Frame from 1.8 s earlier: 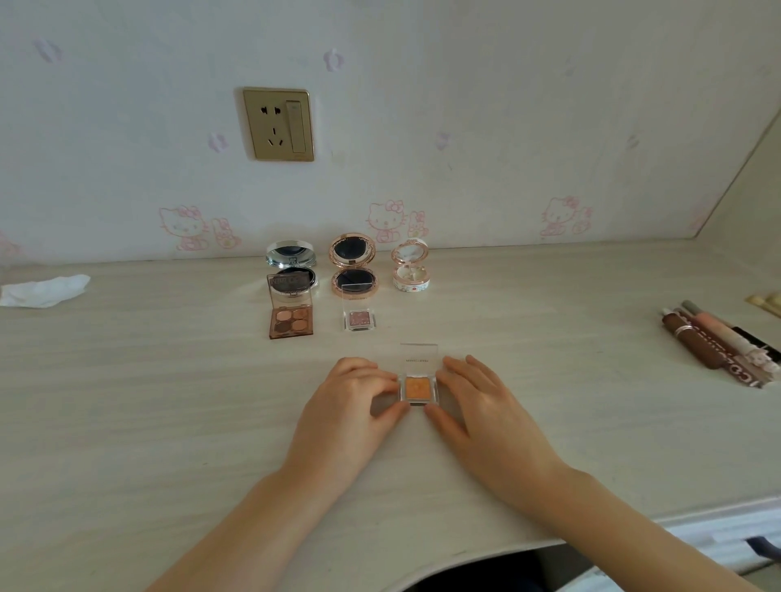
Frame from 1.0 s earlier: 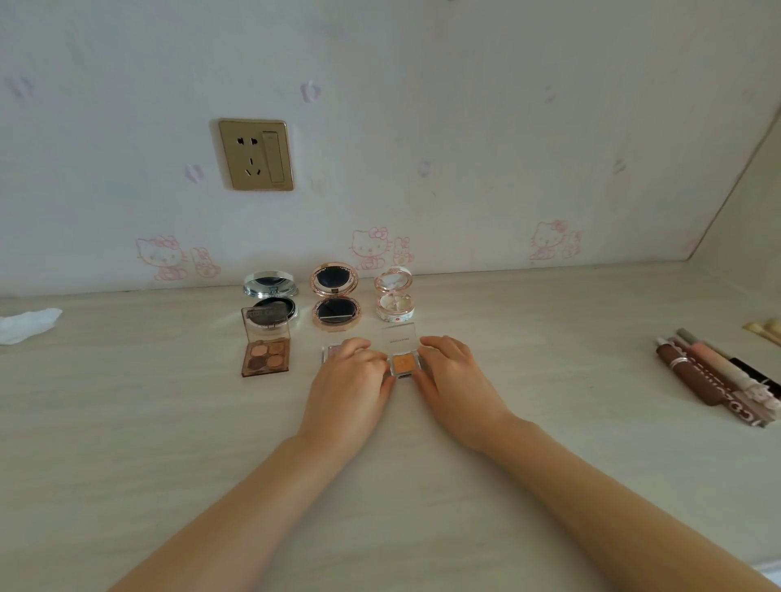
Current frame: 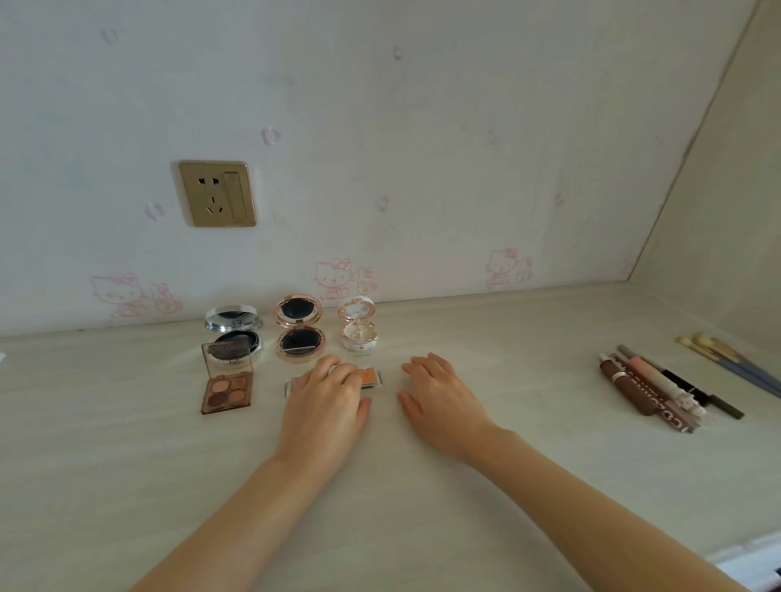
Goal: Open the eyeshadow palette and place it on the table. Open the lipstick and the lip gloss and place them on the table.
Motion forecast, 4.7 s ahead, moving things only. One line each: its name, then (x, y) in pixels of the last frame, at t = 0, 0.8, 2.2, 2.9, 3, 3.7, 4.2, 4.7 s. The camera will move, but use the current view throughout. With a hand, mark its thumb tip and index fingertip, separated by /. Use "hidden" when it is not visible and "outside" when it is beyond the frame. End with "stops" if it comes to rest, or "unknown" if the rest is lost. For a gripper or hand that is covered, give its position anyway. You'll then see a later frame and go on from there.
brown and rose-gold lipstick: (610, 367) (610, 367) (603, 366) (493, 386) (471, 398) (314, 457) (293, 439) (309, 443)
brown lipstick cap: (637, 394) (637, 394) (635, 393) (537, 389) (512, 392) (353, 445) (325, 437) (334, 434)
left hand: (364, 415)/(356, 398) (585, 426)/(581, 416) (610, 364)/(593, 345) (506, 390)/(496, 377) (483, 405)/(476, 389) (337, 461)/(344, 450) (306, 454)/(311, 429) (316, 454)/(316, 440)
right hand: (400, 388)/(402, 359) (634, 434)/(628, 404) (654, 414)/(647, 393) (558, 394)/(539, 369) (534, 392)/(516, 369) (361, 444)/(340, 425) (336, 428)/(324, 438) (339, 434)/(327, 428)

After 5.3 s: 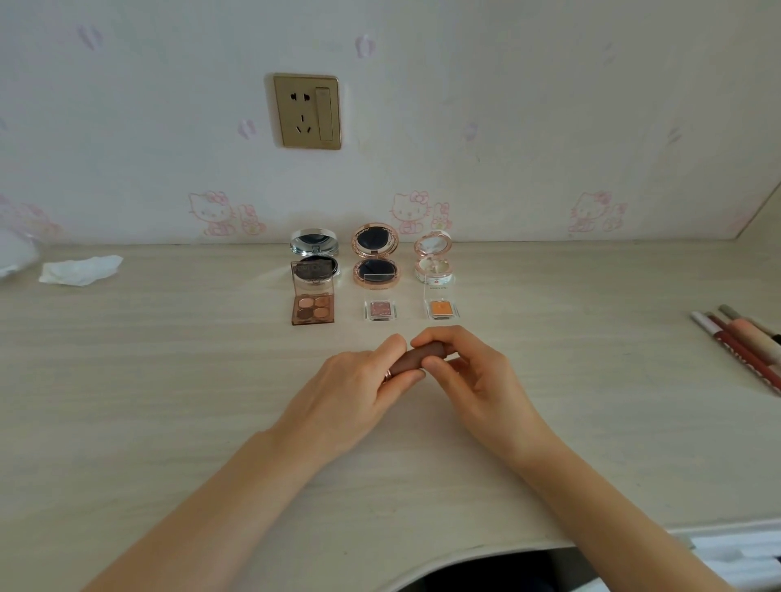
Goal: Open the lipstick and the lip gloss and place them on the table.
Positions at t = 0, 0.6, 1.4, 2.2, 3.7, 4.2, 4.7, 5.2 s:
brown and rose-gold lipstick: (387, 371) (390, 360) (411, 344) (494, 255) (480, 260) stops
brown lipstick cap: (421, 355) (427, 348) (464, 336) (523, 269) (495, 263) stops
left hand: (423, 374)/(397, 369) (415, 368)/(405, 355) (412, 355)/(412, 348) (508, 253)/(491, 246) (487, 263)/(475, 255) (482, 241)/(473, 226) (568, 278)/(560, 276) (714, 327)/(706, 316)
right hand: (426, 356)/(412, 342) (432, 355)/(422, 334) (460, 330)/(452, 316) (521, 270)/(522, 258) (495, 278)/(494, 257) (521, 276)/(521, 257) (630, 322)/(621, 299) outside

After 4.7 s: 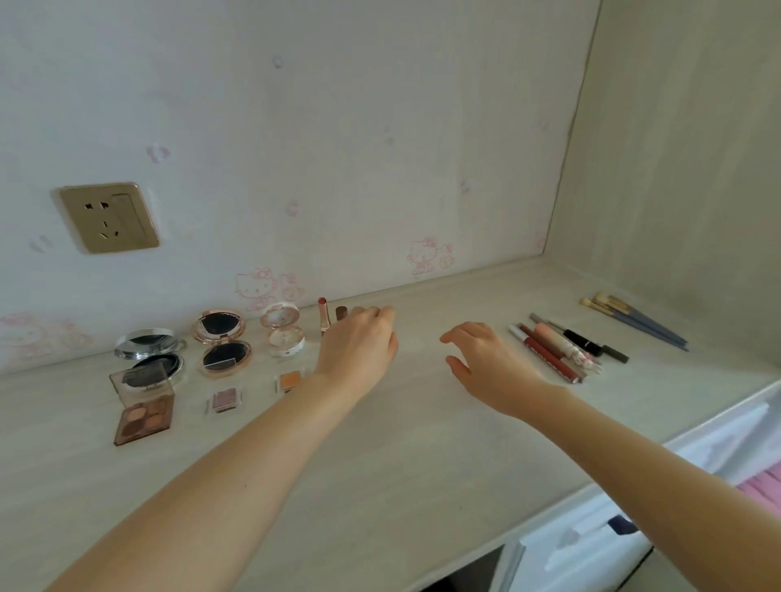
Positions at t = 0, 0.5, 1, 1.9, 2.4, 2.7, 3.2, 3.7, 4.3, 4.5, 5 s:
black lipstick: (574, 337) (574, 337) (575, 337) (557, 299) (460, 316) (391, 357) (268, 423) (199, 433) (203, 453) (205, 461) (207, 459)
black lipstick cap: (592, 349) (593, 349) (593, 349) (573, 316) (482, 326) (406, 350) (255, 457) (221, 439) (221, 449) stops
left hand: (388, 327)/(383, 326) (510, 340)/(506, 331) (563, 322)/(553, 315) (565, 290)/(545, 294) (465, 308)/(455, 309) (392, 361)/(387, 355) (269, 423)/(276, 417) (201, 437)/(203, 432) (211, 460)/(199, 448) (216, 459)/(213, 440) (213, 457)/(200, 473)
right hand: (448, 352)/(440, 333) (579, 362)/(570, 351) (605, 356)/(600, 344) (583, 325)/(579, 317) (490, 335)/(489, 331) (416, 355)/(408, 348) (282, 418)/(257, 395) (226, 446)/(218, 432) (238, 439)/(225, 443) (232, 450)/(223, 446) (219, 453)/(221, 443)

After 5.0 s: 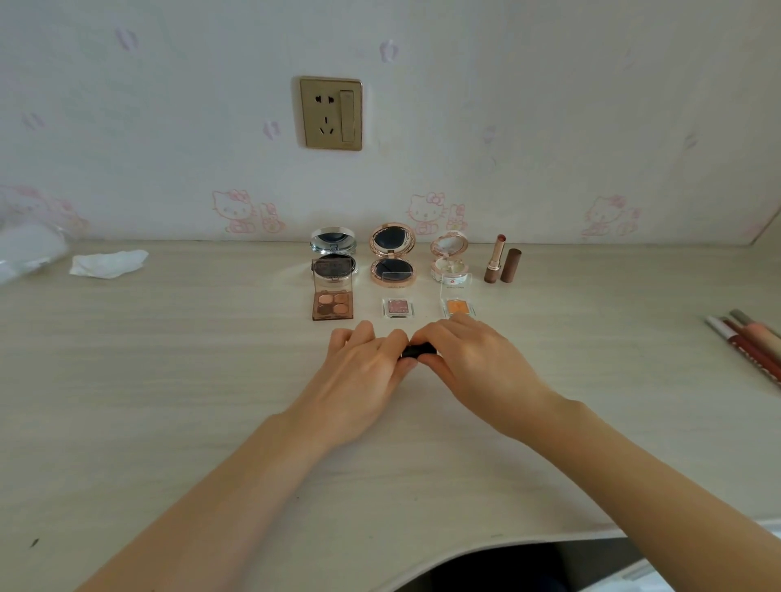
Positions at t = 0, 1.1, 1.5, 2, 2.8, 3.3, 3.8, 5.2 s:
black lipstick: (403, 353) (400, 347) (420, 347) (504, 336) (499, 286) stops
black lipstick cap: (422, 349) (467, 348) (481, 349) (561, 326) (536, 287) (531, 287) (517, 281) (516, 281)
left hand: (412, 353)/(397, 362) (405, 345)/(413, 353) (428, 353)/(422, 344) (516, 345)/(523, 338) (513, 288)/(506, 278) (505, 293)/(504, 282) (505, 289)/(502, 283) (643, 316)/(644, 302)
right hand: (419, 351)/(416, 343) (471, 355)/(460, 337) (475, 356)/(479, 346) (555, 320)/(553, 327) (528, 288)/(533, 284) (527, 293)/(530, 281) (515, 287)/(516, 280) (757, 371)/(745, 355)

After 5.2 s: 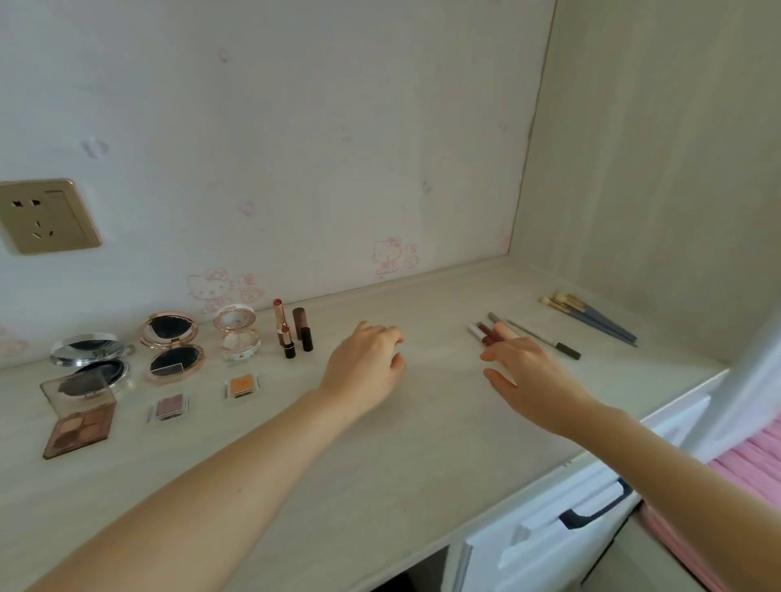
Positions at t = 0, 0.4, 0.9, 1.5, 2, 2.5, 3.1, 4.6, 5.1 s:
peach-pink lip gloss tube: (504, 332) (504, 332) (514, 340) (498, 308) (393, 319) (213, 421) (153, 442) (156, 462) (160, 466)
white bunny-shaped lip gloss cap: (532, 357) (532, 357) (533, 357) (530, 331) (442, 318) (260, 391) (203, 401) (191, 413) (199, 422)
left hand: (397, 347)/(401, 333) (487, 338)/(487, 328) (501, 330)/(496, 327) (481, 309)/(489, 290) (375, 332)/(381, 312) (194, 446)/(193, 423) (139, 468)/(136, 453) (156, 470)/(163, 465) (161, 477)/(162, 470)
right hand: (486, 368)/(481, 356) (543, 358)/(540, 348) (536, 355)/(539, 345) (536, 335)/(533, 323) (451, 318)/(437, 308) (272, 386)/(252, 376) (185, 414)/(191, 401) (158, 437)/(180, 397) (169, 437)/(185, 414)

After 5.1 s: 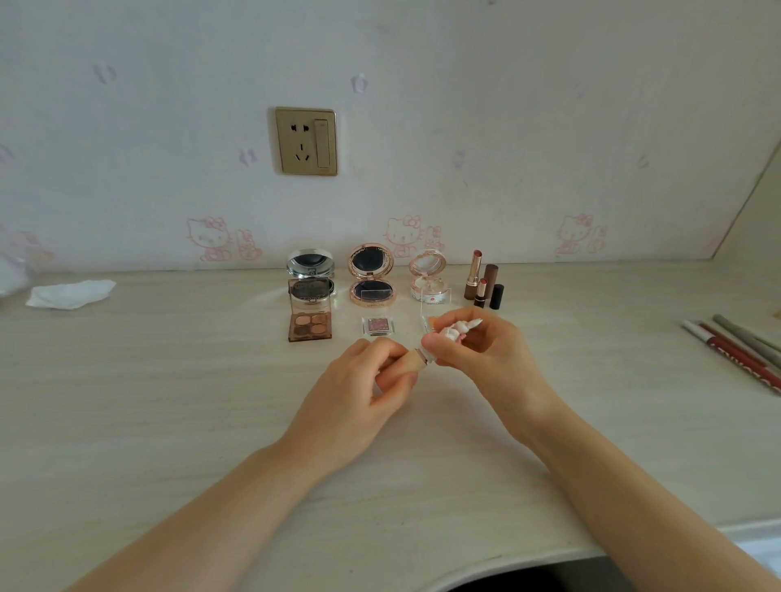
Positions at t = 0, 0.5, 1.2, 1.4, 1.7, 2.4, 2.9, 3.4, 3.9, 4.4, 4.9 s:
peach-pink lip gloss tube: (400, 367) (400, 364) (402, 365) (402, 365) (401, 364) (484, 370) (521, 360) (501, 356) (501, 360) (503, 359) (508, 360)
white bunny-shaped lip gloss cap: (451, 334) (443, 325) (451, 328) (449, 326) (449, 326) (517, 317) (525, 304) (497, 304) (487, 315) (487, 318) (495, 318)
left hand: (413, 374)/(409, 369) (413, 369)/(405, 369) (416, 376)/(400, 367) (417, 376)/(401, 366) (415, 373)/(401, 365) (489, 407)/(504, 383) (535, 382)/(543, 362) (514, 371)/(523, 357) (517, 371)/(523, 351) (522, 371)/(528, 351) (514, 358)/(512, 336)
right hand: (423, 340)/(432, 325) (427, 341)/(443, 294) (429, 338)/(437, 311) (424, 340)/(434, 311) (432, 340)/(440, 307) (495, 321)/(484, 313) (503, 314)/(499, 312) (474, 310)/(479, 313) (473, 315)/(480, 324) (478, 312)/(482, 315) (516, 320)/(509, 312)

